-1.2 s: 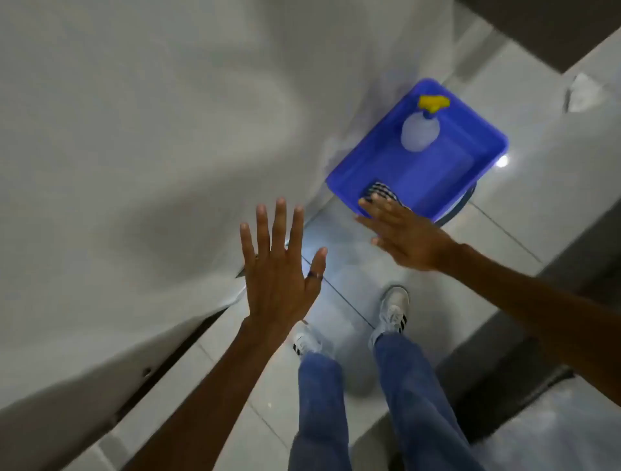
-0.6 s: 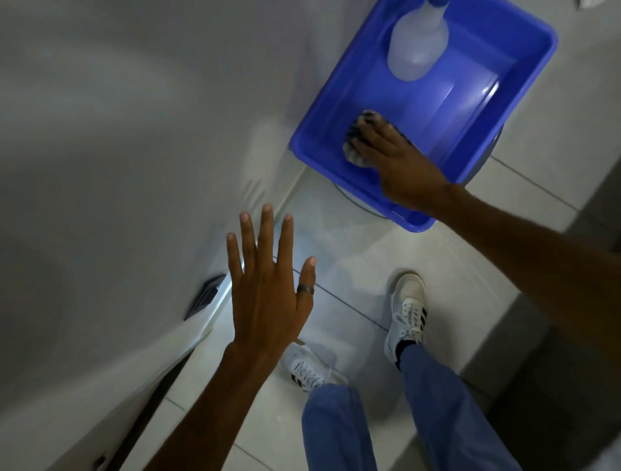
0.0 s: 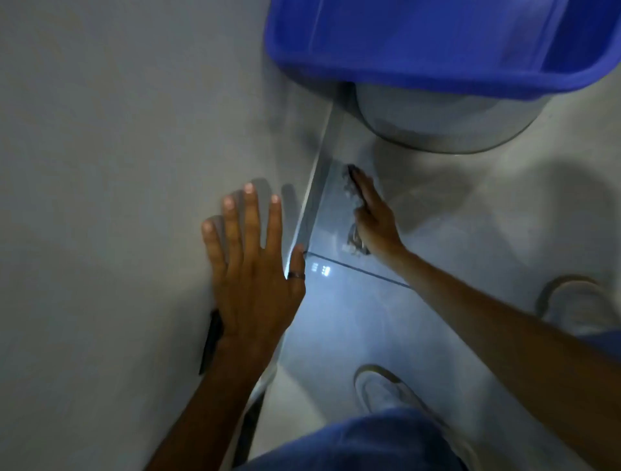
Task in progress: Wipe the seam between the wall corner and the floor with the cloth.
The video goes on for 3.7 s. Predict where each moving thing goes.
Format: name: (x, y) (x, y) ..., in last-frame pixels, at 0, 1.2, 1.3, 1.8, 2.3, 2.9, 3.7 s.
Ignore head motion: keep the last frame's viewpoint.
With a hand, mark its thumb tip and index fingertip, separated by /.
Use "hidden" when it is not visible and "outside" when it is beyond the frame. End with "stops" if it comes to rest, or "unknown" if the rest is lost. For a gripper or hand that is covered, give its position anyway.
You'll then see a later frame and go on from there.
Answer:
checkered cloth: (355, 214) (307, 223) (320, 165) (283, 349) (291, 305) (306, 229) (310, 217)
left hand: (294, 240)/(263, 192) (283, 244)/(277, 196) (282, 245)/(273, 198) (280, 251)/(277, 202) (283, 249)/(276, 201) (289, 238)/(279, 188) (290, 231)/(275, 183)
right hand: (359, 209)/(355, 172) (299, 221)/(318, 194) (316, 162)/(333, 140) (265, 363)/(290, 317) (270, 320)/(296, 278) (291, 236)/(317, 208) (302, 217)/(314, 190)

